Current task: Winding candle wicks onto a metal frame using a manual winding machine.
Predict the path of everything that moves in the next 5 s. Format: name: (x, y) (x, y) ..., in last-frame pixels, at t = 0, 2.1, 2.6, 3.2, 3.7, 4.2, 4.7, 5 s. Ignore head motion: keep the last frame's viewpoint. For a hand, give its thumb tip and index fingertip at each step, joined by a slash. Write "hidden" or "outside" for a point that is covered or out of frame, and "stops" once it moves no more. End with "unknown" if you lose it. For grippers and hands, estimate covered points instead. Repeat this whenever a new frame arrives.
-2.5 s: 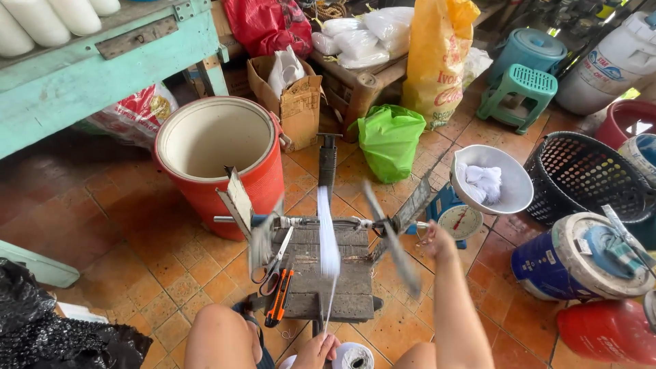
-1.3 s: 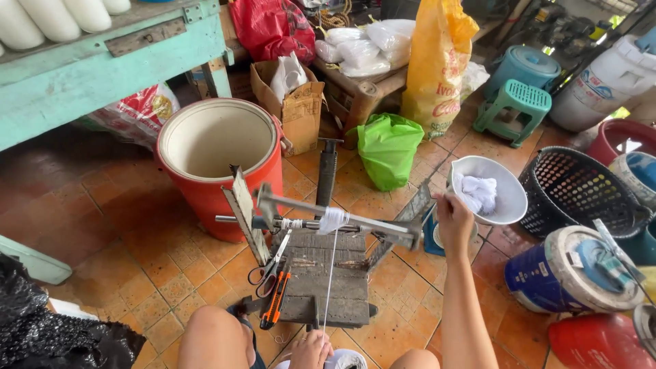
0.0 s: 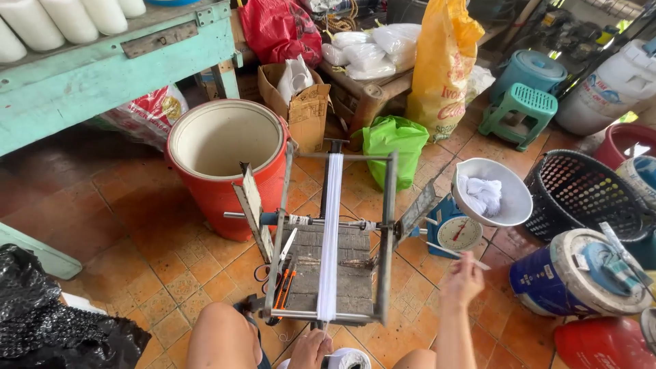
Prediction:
metal winding frame with crank handle: (330, 225) (332, 239) (332, 235) (329, 234) (330, 235) (328, 239) (330, 233) (332, 234)
white candle wick string: (325, 325) (362, 324) (362, 324) (362, 324) outside (333, 342) (333, 326) (327, 332)
right hand: (463, 254)/(461, 255) (423, 262)/(420, 267) (426, 259)/(424, 262) (431, 259)/(429, 261) (438, 260)/(437, 263) (457, 239)/(445, 248) (439, 230)/(435, 232) (463, 259)/(453, 264)

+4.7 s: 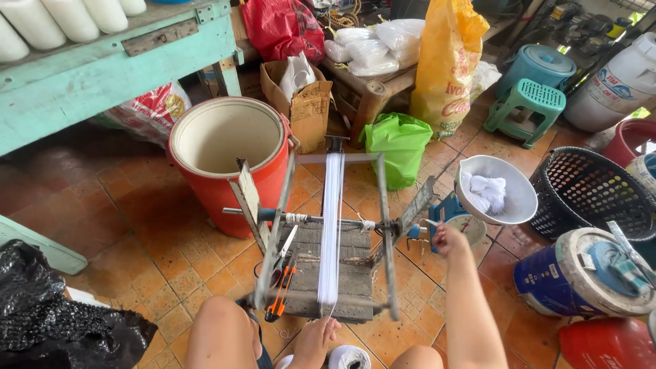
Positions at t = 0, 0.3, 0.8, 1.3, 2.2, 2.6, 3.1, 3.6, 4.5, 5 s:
metal winding frame with crank handle: (331, 223) (332, 223) (331, 223) (336, 207) (329, 219) (331, 226) (334, 218) (334, 208) (329, 223) (334, 226)
white candle wick string: (331, 312) (325, 318) (331, 305) (335, 279) (324, 317) (330, 293) (325, 292) (330, 281) (322, 307) (332, 303)
left hand: (332, 317)/(338, 329) (326, 323)/(330, 336) (332, 328)/(334, 343) (334, 327)/(337, 343) (329, 328)/(333, 343) (328, 327)/(331, 343) (329, 328)/(333, 343) (328, 326)/(333, 340) (324, 323)/(329, 338) (330, 327)/(334, 343)
right hand: (440, 220)/(437, 223) (463, 248)/(453, 253) (434, 223)/(432, 225) (439, 188)/(436, 201) (433, 198)/(432, 211) (456, 218)/(449, 218) (426, 243)/(425, 248) (431, 177)/(428, 181) (430, 220)/(426, 217) (439, 214)/(429, 213)

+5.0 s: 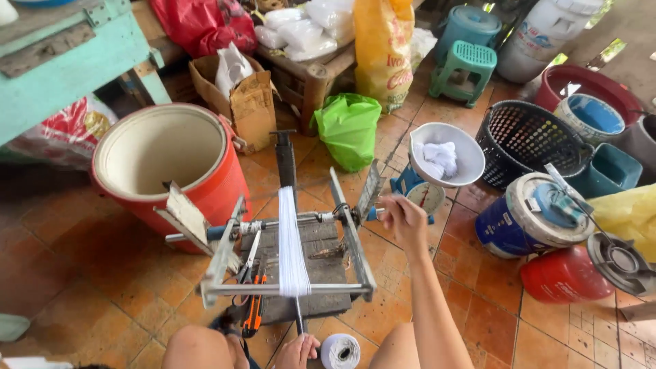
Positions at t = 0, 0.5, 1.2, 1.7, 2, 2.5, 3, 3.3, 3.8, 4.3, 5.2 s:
metal winding frame with crank handle: (289, 234) (285, 217) (289, 222) (288, 208) (295, 214) (288, 208) (287, 227) (287, 207) (286, 226) (292, 221) (290, 213)
white candle wick string: (300, 315) (294, 300) (299, 293) (299, 290) (297, 279) (298, 298) (302, 328) (299, 289) (299, 328) (301, 311) (299, 293)
right hand: (392, 199)/(382, 201) (398, 220)/(396, 225) (390, 205)/(389, 212) (389, 160)/(388, 173) (388, 211)/(387, 218) (383, 160)/(386, 169) (411, 227)/(407, 235) (394, 162)/(386, 174) (418, 222)/(410, 225) (385, 196)/(384, 197) (383, 218)/(383, 221)

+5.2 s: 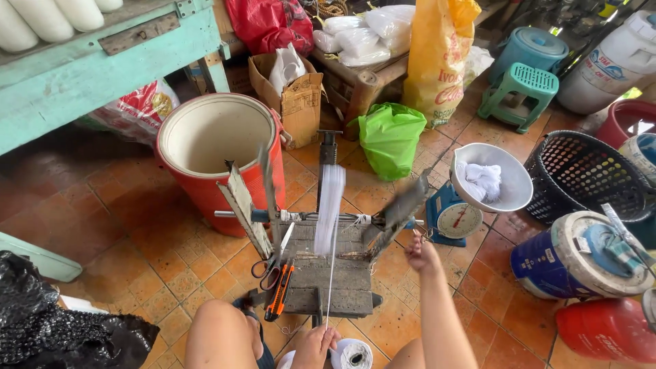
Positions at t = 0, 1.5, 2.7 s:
white candle wick string: (330, 289) (330, 286) (331, 309)
right hand: (420, 232)/(419, 235) (418, 216)/(414, 220) (411, 252)/(405, 247)

